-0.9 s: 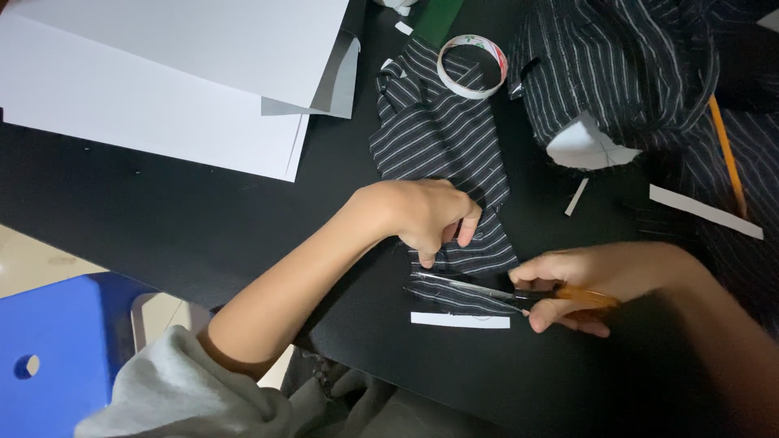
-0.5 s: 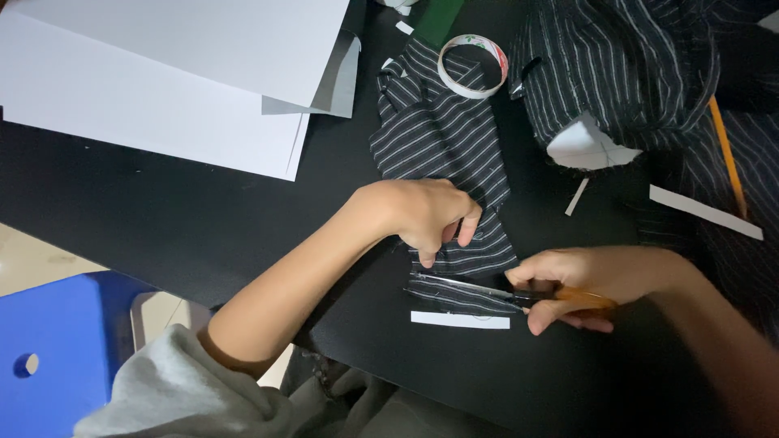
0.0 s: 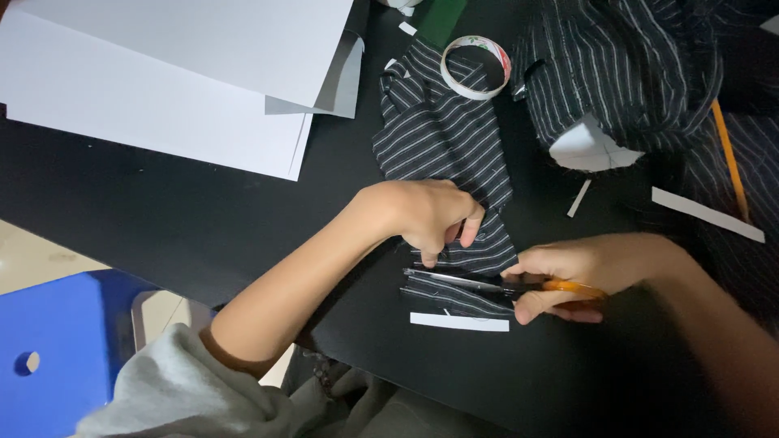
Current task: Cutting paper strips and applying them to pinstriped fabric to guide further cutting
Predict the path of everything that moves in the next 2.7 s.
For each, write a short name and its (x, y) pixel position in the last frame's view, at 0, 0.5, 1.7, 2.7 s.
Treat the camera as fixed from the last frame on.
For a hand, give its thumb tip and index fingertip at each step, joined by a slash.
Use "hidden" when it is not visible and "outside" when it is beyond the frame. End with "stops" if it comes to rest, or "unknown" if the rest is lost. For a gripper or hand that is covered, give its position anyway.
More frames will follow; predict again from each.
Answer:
orange-handled scissors: (516, 288) (537, 320) (674, 242) (674, 242)
narrow pinstriped fabric strip: (456, 299) (465, 310) (473, 305) (547, 245)
left hand: (427, 268)/(463, 245) (433, 265)/(467, 239) (483, 315)/(494, 293) (520, 247)/(548, 227)
right hand: (510, 322)/(546, 311) (549, 362)/(557, 333) (554, 305)/(572, 280) (601, 263)/(600, 249)

